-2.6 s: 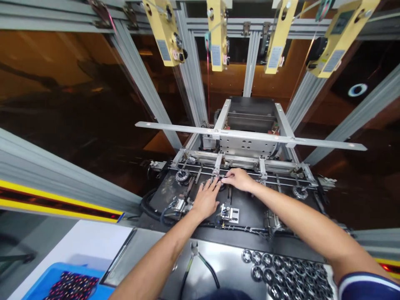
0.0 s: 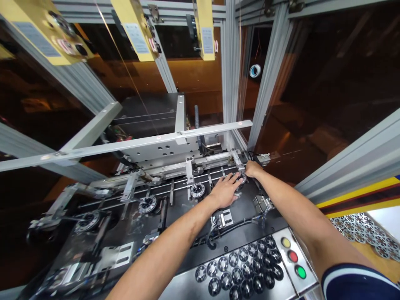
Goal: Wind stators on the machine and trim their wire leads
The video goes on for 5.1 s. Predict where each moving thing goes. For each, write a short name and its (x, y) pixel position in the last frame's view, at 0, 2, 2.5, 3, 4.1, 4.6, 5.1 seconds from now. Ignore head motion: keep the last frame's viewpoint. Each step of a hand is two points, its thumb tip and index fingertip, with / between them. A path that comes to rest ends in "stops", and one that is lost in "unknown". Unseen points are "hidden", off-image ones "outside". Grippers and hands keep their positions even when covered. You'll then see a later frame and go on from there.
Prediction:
left hand: (235, 198)/(244, 180) outside unknown

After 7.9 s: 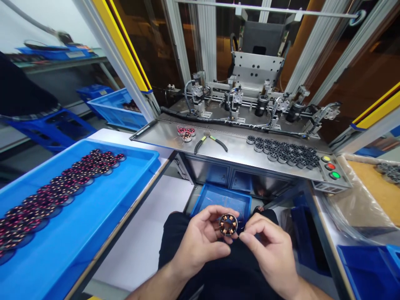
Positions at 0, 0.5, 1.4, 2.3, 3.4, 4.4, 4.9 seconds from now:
copper-wound stator: (228, 225) (232, 234) (228, 235) (240, 245) (240, 222) (240, 236) (239, 235)
left hand: (228, 251)/(228, 215) (239, 250)/(233, 224) (236, 249)/(232, 224) (248, 275)/(244, 231) (221, 235)/(239, 222) (243, 250)/(238, 227) (240, 250)/(238, 221)
right hand: (242, 232)/(247, 244) (251, 232)/(252, 247) (248, 248)/(244, 244) (264, 262)/(254, 263) (260, 226)/(254, 236) (249, 222)/(249, 239) (245, 220)/(244, 237)

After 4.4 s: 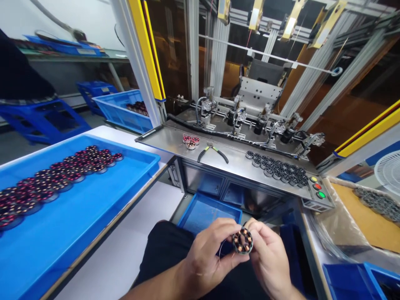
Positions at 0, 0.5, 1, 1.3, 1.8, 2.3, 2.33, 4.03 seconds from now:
copper-wound stator: (242, 241) (240, 241) (240, 248) (242, 248) (242, 244) (240, 242) (241, 242) (227, 243)
left hand: (243, 255)/(244, 230) (240, 256)/(243, 226) (232, 268)/(243, 227) (245, 257)/(247, 250) (246, 253)/(246, 245) (242, 258)/(234, 232) (241, 257)/(234, 231) (218, 255)/(236, 251)
right hand: (250, 228)/(249, 246) (246, 227)/(244, 244) (255, 250)/(250, 254) (257, 257)/(255, 248) (255, 251)/(250, 244) (251, 234)/(250, 249) (250, 233)/(250, 249) unknown

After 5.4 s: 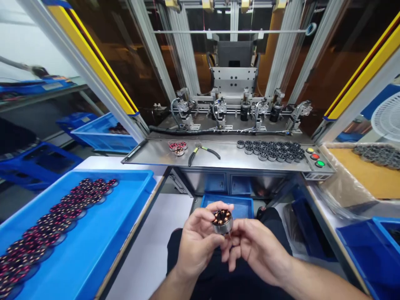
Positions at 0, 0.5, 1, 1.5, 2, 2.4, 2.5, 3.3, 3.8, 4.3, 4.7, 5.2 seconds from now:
copper-wound stator: (223, 222) (236, 225) (235, 226) (240, 233) (229, 239) (195, 238) (191, 231) (175, 227) (199, 214) (203, 225) (203, 226) (202, 231)
green and black wire cutters: (202, 152) (202, 152) (202, 152) (202, 152) (202, 152) (202, 152) (202, 152) (245, 221) (253, 252) (238, 249) (240, 249) (238, 253)
left hand: (224, 238)/(214, 223) (243, 242)/(234, 212) (241, 241)/(237, 217) (232, 236)/(245, 224) (227, 243)/(236, 232) (201, 249)/(198, 229) (197, 243)/(194, 221) (172, 228)/(174, 219) (201, 220)/(201, 204) (207, 233)/(206, 215) (207, 235)/(205, 216) (201, 235)/(201, 226)
right hand: (239, 225)/(224, 243) (242, 232)/(241, 216) (250, 232)/(251, 242) (249, 239)/(255, 245) (242, 259)/(245, 241) (220, 178)/(223, 176) (206, 157)/(211, 154) (245, 209)/(239, 209) (251, 279)/(242, 246) (243, 265)/(221, 234) (245, 263)/(221, 238) (242, 268)/(220, 238)

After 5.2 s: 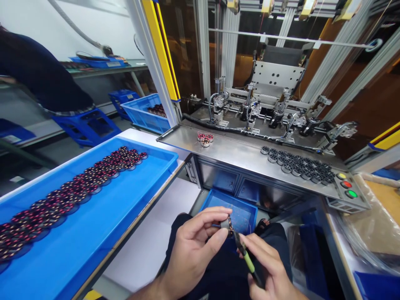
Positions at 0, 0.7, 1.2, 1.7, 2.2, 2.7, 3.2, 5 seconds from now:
copper-wound stator: (226, 225) (229, 229) (232, 235) (231, 234) (230, 230) (231, 228) (231, 227) (218, 222)
green and black wire cutters: (247, 258) (250, 253) (250, 258) (253, 252) (266, 268) (258, 265) (257, 264) (266, 251)
left hand: (224, 229)/(227, 220) (227, 235)/(232, 226) (229, 240)/(236, 231) (229, 241)/(235, 232) (225, 238)/(234, 227) (224, 236)/(231, 220) (225, 236)/(229, 220) (209, 228)/(217, 199)
right hand: (252, 275)/(240, 238) (255, 269)/(243, 235) (254, 274)/(244, 236) (256, 267)/(245, 234) (273, 299)/(256, 251) outside/(245, 249) outside/(245, 250) (268, 277)/(259, 239)

